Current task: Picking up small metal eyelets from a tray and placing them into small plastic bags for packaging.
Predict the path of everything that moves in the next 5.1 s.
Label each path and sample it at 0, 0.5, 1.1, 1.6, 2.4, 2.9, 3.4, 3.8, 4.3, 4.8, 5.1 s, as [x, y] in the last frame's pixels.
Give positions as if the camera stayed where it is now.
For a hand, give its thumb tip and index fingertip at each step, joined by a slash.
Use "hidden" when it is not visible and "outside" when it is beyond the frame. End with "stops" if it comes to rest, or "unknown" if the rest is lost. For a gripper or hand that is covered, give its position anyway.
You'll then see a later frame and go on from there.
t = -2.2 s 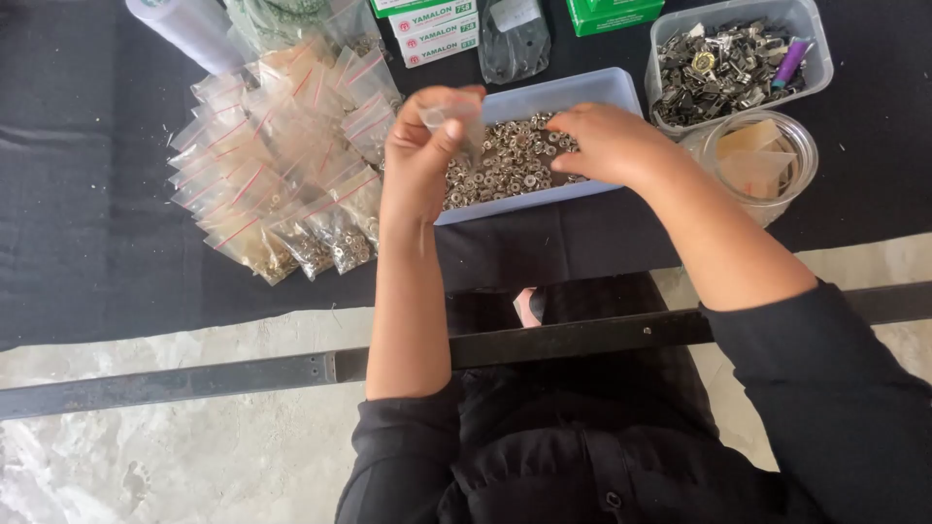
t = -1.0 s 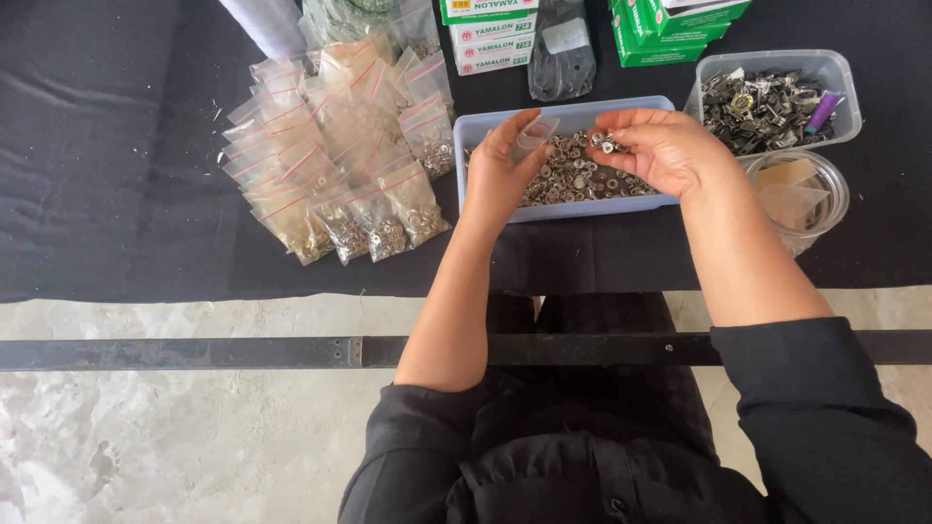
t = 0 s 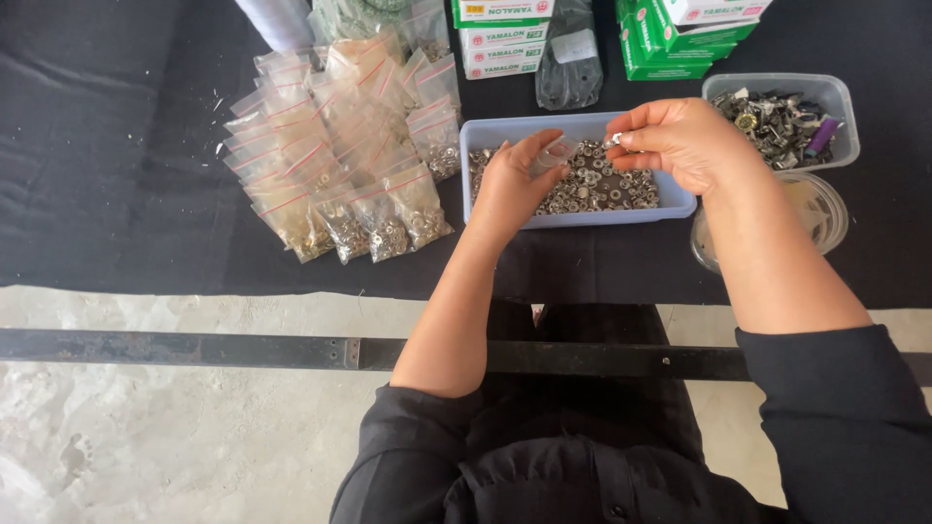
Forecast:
handful of metal eyelets: [616, 140] [582, 136] [591, 137] [577, 140] [584, 138] [586, 135] [582, 133] [587, 132] [576, 133] [573, 140] hidden
right hand: [620, 142]/[612, 127] [578, 133]/[568, 128] [583, 128]/[570, 126] [578, 137]/[569, 131] [587, 136]/[569, 128] [586, 139]/[569, 133] [592, 132]/[565, 131] [593, 139]/[556, 129] [577, 142]/[540, 115] [591, 153]/[535, 110] [567, 145]/[535, 94]

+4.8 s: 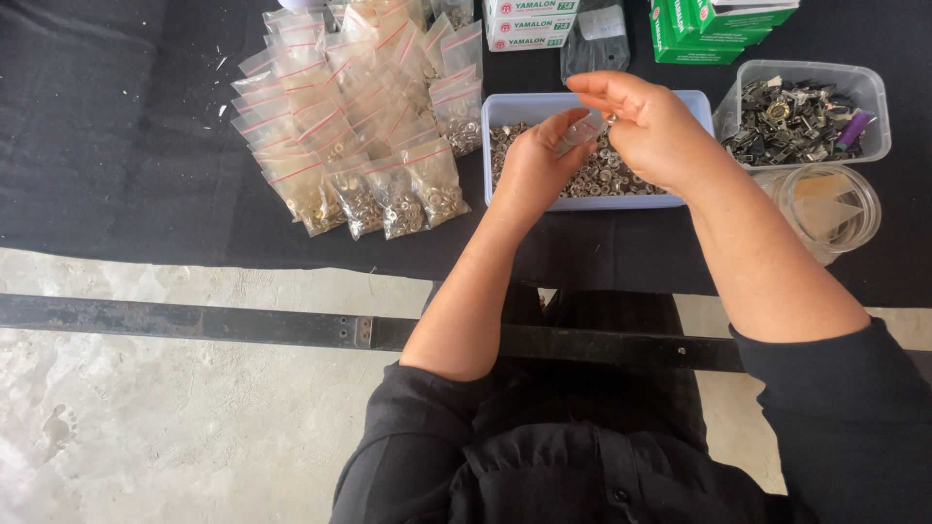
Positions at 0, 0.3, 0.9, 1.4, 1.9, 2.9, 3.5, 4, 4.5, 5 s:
small clear zip bag: [581, 134] [579, 135] [587, 138] [615, 143] [615, 147] [422, 57] [455, 106] stops
left hand: [593, 145]/[586, 113] [593, 146]/[589, 115] [582, 133]/[583, 77] [611, 166]/[622, 148] [607, 149]/[614, 141] [435, 86]/[441, 78] [447, 119]/[429, 73] [558, 103]/[538, 50] [566, 130]/[567, 86] [573, 153]/[602, 118]
right hand: [627, 134]/[571, 86] [604, 125]/[574, 68] [618, 113]/[602, 88] [640, 125]/[641, 108] [622, 164]/[639, 127] [658, 143]/[654, 132] [664, 147]/[657, 136] [861, 191]/[871, 174] unknown

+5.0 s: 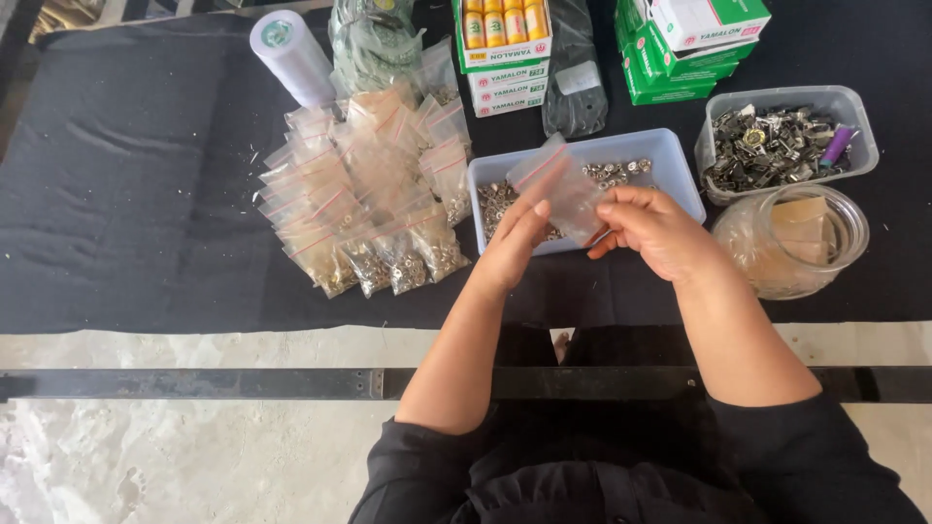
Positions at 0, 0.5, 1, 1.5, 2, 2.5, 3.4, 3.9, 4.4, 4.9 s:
small clear zip bag: [561, 189] [572, 219] [607, 243] [603, 274] [512, 192] [508, 181] [500, 185] [528, 179] [542, 189] [548, 191]
handful of metal eyelets: hidden hidden hidden hidden hidden hidden hidden [568, 211] [598, 182] [608, 184]
left hand: [542, 202]/[568, 166] [583, 211]/[583, 201] [625, 251]/[628, 213] [618, 298]/[645, 262] [504, 181]/[519, 153] [504, 173]/[508, 142] [498, 184]/[497, 148] [549, 202]/[521, 152] [566, 210]/[542, 165] [567, 217]/[545, 167]
right hand: [598, 207]/[596, 217] [627, 206]/[621, 197] [607, 270]/[611, 258] [628, 299]/[612, 295] [637, 214]/[660, 234] [635, 237]/[645, 239] [567, 215]/[557, 207] [571, 230]/[558, 207] [592, 185]/[587, 173] [608, 165]/[595, 162]

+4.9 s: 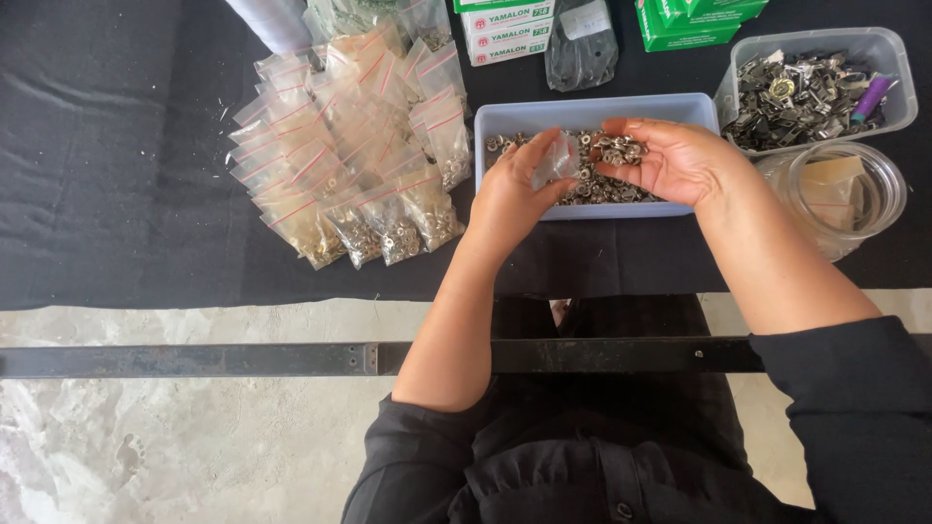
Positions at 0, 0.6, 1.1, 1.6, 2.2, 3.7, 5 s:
handful of metal eyelets: [620, 150] [625, 130] [604, 131] [607, 131] [612, 127] [632, 128] [610, 142]
right hand: [622, 128]/[607, 125] [618, 133]/[609, 121] [596, 133]/[583, 125] [599, 132]/[586, 124] [603, 131]/[588, 122] [630, 118]/[608, 107] [605, 135]/[587, 124]

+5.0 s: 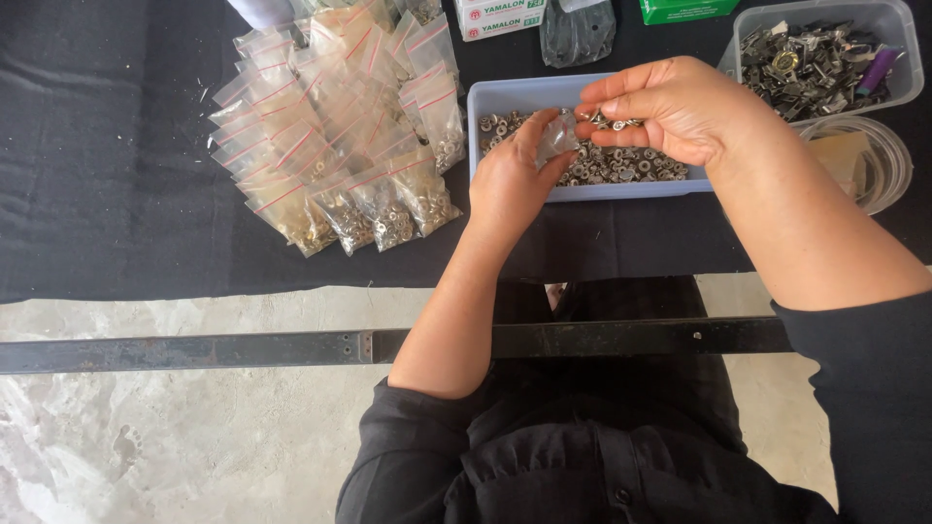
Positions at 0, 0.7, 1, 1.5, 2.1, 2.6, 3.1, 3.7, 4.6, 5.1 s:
handful of metal eyelets: [609, 119] [605, 116] [602, 118] [625, 101] [602, 116] [597, 119] [638, 96] [601, 109] [592, 118] [588, 121]
right hand: [603, 112]/[584, 101] [608, 111]/[583, 95] [605, 113]/[582, 97] [629, 93]/[606, 77] [607, 119]/[582, 102] [608, 120]/[579, 100] [638, 72]/[626, 65] [596, 113]/[577, 102] stops

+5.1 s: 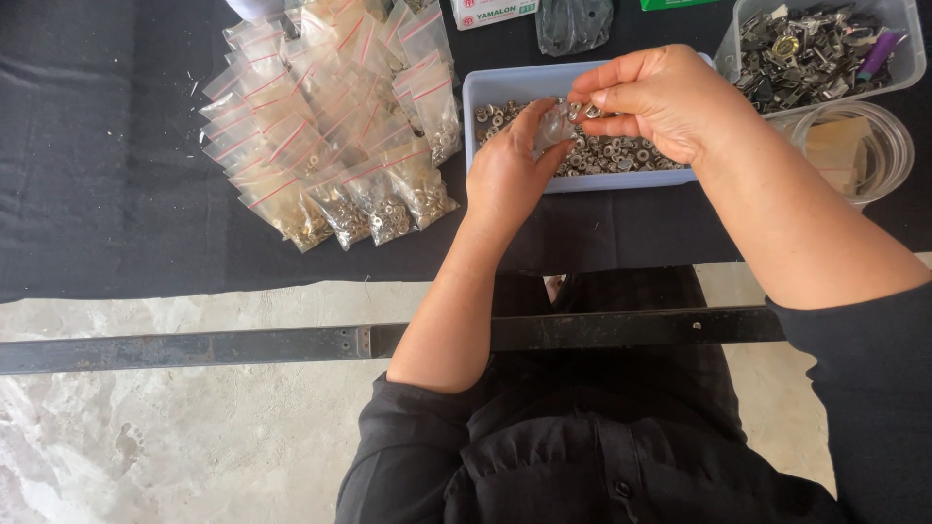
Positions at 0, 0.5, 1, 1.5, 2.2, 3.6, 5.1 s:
handful of metal eyelets: [585, 109] [611, 95] [592, 102] [593, 97] hidden hidden hidden
handful of metal eyelets: hidden hidden hidden hidden [602, 128] [614, 116] [579, 106]
right hand: [590, 99]/[575, 89] [616, 95]/[595, 78] [584, 108]/[572, 91] [581, 108]/[568, 89] [610, 108]/[595, 101] [619, 106]/[604, 93] [575, 107]/[563, 95]

